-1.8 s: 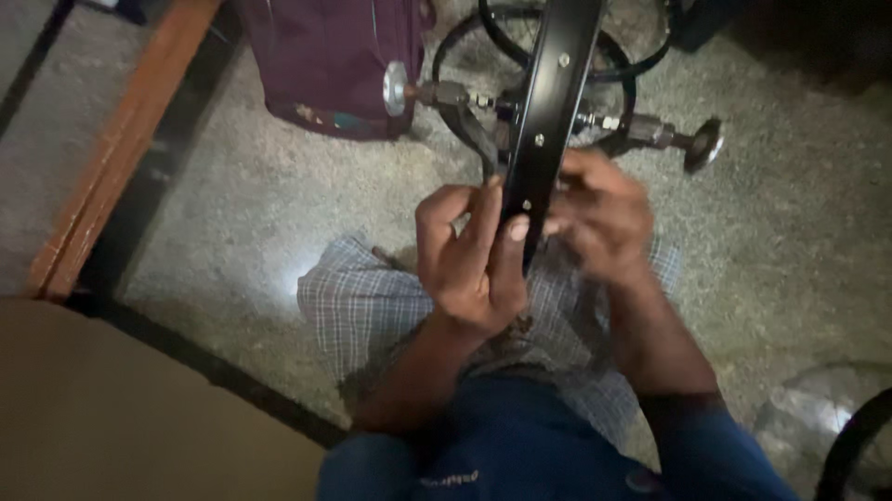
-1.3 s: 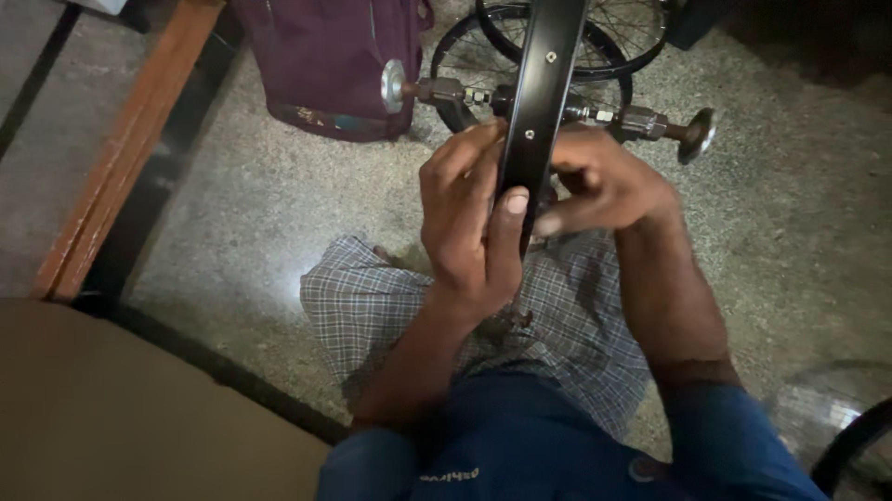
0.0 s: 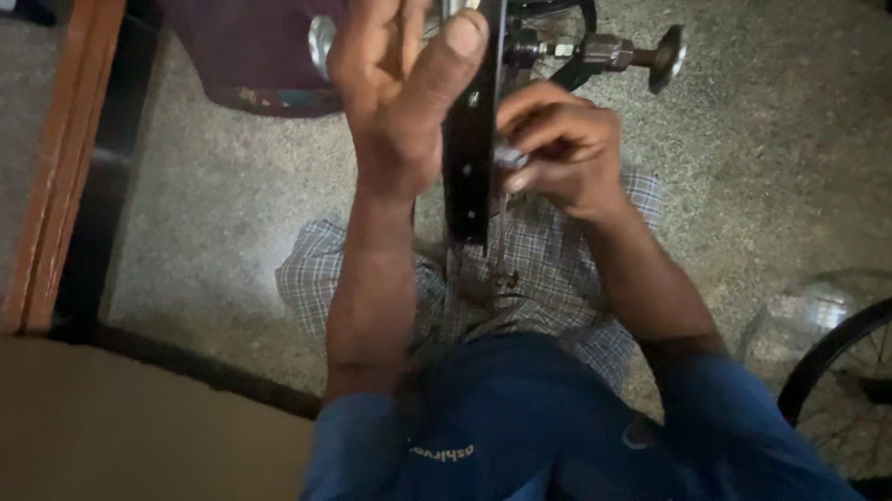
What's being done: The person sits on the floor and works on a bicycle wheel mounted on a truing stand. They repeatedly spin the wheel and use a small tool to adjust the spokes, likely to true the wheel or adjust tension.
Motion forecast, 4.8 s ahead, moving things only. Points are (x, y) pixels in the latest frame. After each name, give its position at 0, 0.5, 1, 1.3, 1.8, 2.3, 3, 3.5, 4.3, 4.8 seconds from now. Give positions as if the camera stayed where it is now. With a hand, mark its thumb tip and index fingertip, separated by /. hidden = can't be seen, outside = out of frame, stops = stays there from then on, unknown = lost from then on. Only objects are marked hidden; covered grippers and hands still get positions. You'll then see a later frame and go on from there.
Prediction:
black-rimmed bicycle wheel: (475, 84) (476, 89) (476, 89) (476, 89) (476, 89) (476, 89) (472, 91) (468, 97) (469, 110) hidden
small metal ring spoke wrench: (510, 157) (594, 138) (584, 161) (563, 168) (533, 206) (501, 222) (494, 206) (493, 242) (530, 193) (496, 144)
left hand: (457, 80)/(456, 6) (426, 181)/(436, 182) (456, 134)/(451, 121) (461, 129)/(457, 119) (460, 122)/(457, 117) (465, 123)/(465, 121) (463, 124)/(462, 115) (459, 125)/(460, 121) (456, 207)/(466, 198) (468, 203)/(449, 160)
right hand: (517, 176)/(521, 156) (594, 153)/(602, 150) (599, 156)/(595, 151) (578, 159)/(573, 157) (535, 202)/(532, 194) (495, 238)/(497, 227) (493, 218)/(487, 213) (481, 259)/(491, 251) (526, 208)/(533, 194) (490, 148)/(496, 133)

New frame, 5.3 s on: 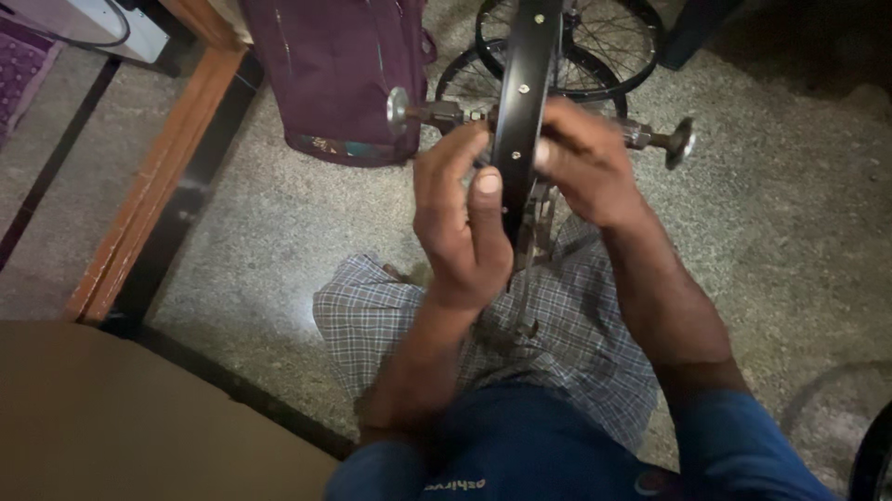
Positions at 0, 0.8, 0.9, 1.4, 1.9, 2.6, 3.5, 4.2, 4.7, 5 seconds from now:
small metal ring spoke wrench: hidden hidden hidden hidden (557, 133) hidden (546, 165) hidden hidden hidden
left hand: (485, 180)/(485, 134) (494, 186)/(493, 149) (496, 184)/(493, 144) (500, 190)/(497, 149) (506, 212)/(498, 172) (515, 221)/(512, 198) (506, 185)/(494, 154) (507, 198)/(492, 170) (507, 195)/(495, 160) (508, 198)/(492, 160)
right hand: (528, 149)/(510, 130) (508, 161)/(526, 124) (502, 143)/(519, 117) (515, 172)/(522, 129) (543, 130)/(546, 116) (524, 156)/(539, 124) (542, 168)/(536, 149) (531, 191)/(534, 172) (509, 191)/(493, 154) (512, 172)/(538, 157)

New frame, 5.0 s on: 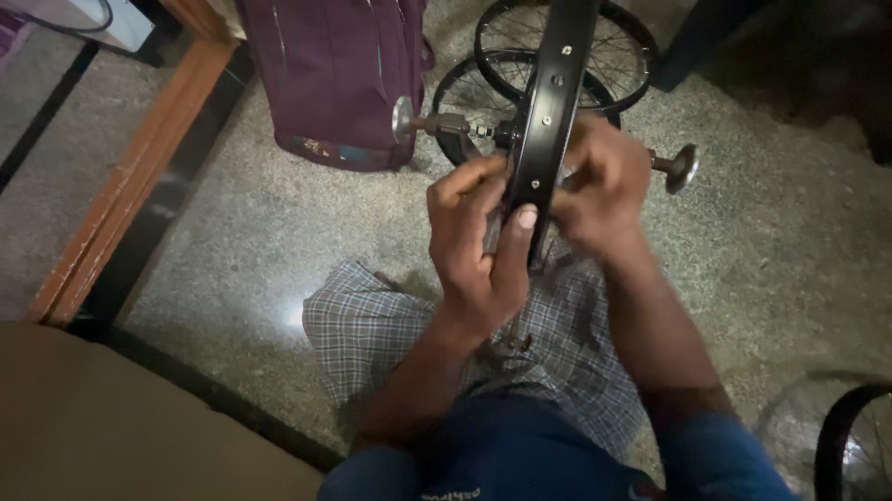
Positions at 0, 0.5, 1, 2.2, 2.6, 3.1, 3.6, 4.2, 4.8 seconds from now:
left hand: (526, 207)/(511, 169) (521, 209)/(510, 169) (517, 214)/(507, 181) (528, 161)/(522, 120) (529, 149)/(522, 109) (529, 155)/(526, 114) (518, 166)/(518, 123) (518, 177)/(509, 124) (525, 195)/(520, 139)
right hand: (525, 180)/(551, 167) (546, 191)/(549, 178) (521, 144)/(515, 134) (555, 165)/(557, 146) (549, 148)/(538, 134) (536, 172)/(537, 137) (516, 185)/(540, 184) (513, 171)/(517, 157) (520, 189)/(550, 194)

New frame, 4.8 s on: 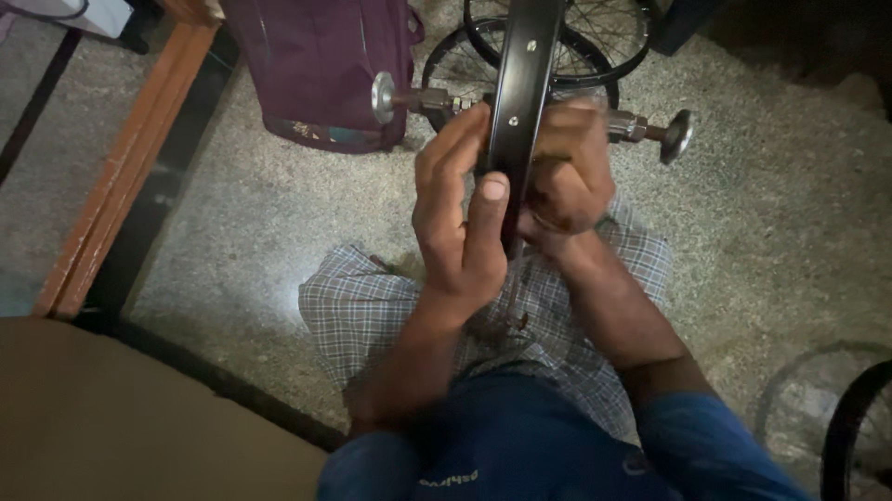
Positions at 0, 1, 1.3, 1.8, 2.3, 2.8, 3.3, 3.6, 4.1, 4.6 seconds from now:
black-rimmed bicycle wheel: (516, 109) (525, 132) (525, 132) (525, 132) (525, 132) (516, 136) (521, 146) stops
left hand: (496, 184)/(491, 125) (451, 238)/(453, 241) (454, 241)/(455, 246) (472, 239)/(473, 240) (460, 220)/(460, 219) (460, 86)/(459, 70) (448, 216)/(460, 222) (469, 236)/(473, 233) (505, 248)/(500, 221) (504, 245)/(502, 229)
right hand: (497, 177)/(528, 181) (560, 211)/(561, 200) (531, 211)/(565, 171) (527, 206)/(556, 167) (539, 199)/(558, 170) (531, 202)/(555, 166) (533, 195)/(558, 165) (532, 201)/(558, 165) (532, 195)/(556, 165) (525, 202)/(554, 164)

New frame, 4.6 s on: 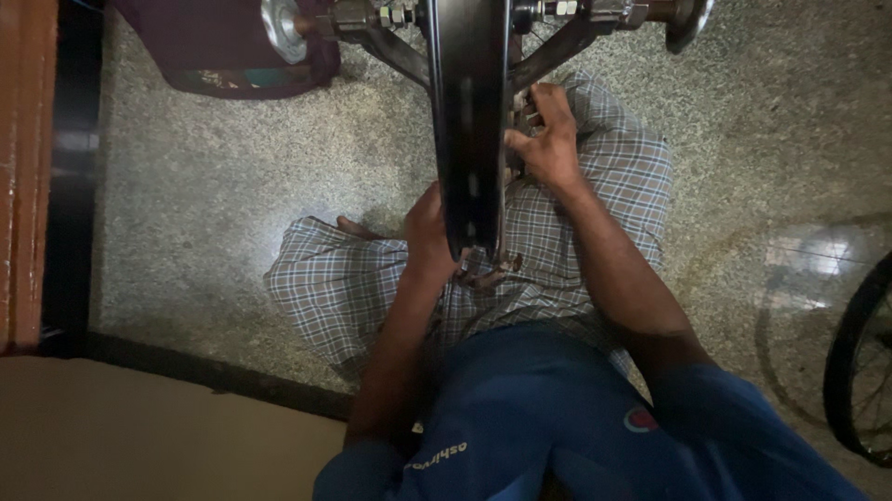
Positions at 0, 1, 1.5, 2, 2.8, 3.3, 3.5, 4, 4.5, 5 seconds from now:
black-rimmed bicycle wheel: (470, 72) (450, 75) (440, 81) (438, 92) (450, 94) (447, 92) (453, 89) stops
small metal ring spoke wrench: hidden hidden (497, 161) (480, 170) hidden hidden hidden hidden (497, 170) (522, 132)
left hand: (475, 202)/(469, 183) (432, 171)/(436, 155) (473, 135)/(460, 81) (455, 141)/(461, 105) (486, 173)/(476, 172) (471, 199)/(472, 187) (472, 169)/(477, 166) (471, 212)/(477, 191) (480, 172)/(479, 157) (475, 133)/(476, 121)
right hand: (495, 135)/(523, 81) (544, 104)/(554, 79) (512, 152)/(504, 144) (488, 168)/(484, 162) (493, 203)/(490, 188) (490, 234)/(484, 204) (489, 213)/(486, 204) (490, 241)/(486, 218) (493, 182)/(493, 157) (517, 135)/(511, 117)

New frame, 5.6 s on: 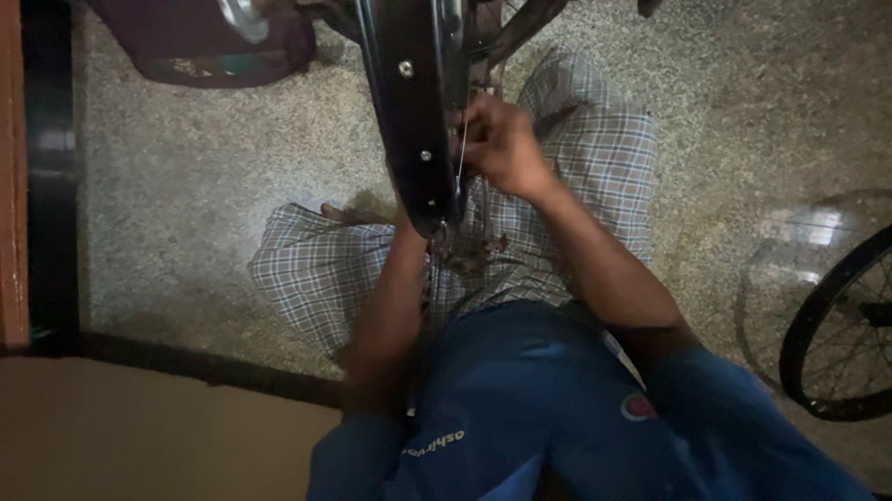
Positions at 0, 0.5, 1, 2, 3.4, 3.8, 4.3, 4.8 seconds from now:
small metal ring spoke wrench: (479, 123) (463, 132) (454, 161) (456, 165) hidden (456, 143) (493, 105) (456, 144)
left hand: (415, 140)/(434, 134) (417, 142)/(443, 135) (446, 156)/(454, 137) (441, 152)/(453, 141) (435, 144)/(441, 123) (421, 140)/(430, 140) (455, 153)/(450, 138) (433, 161)/(439, 148)
right hand: (460, 139)/(461, 127) (468, 141)/(460, 134) (473, 190)/(465, 159) (470, 185)/(467, 174) (491, 173)/(491, 161) (463, 147)/(453, 140) (492, 105)/(489, 96) (459, 153)/(461, 150)

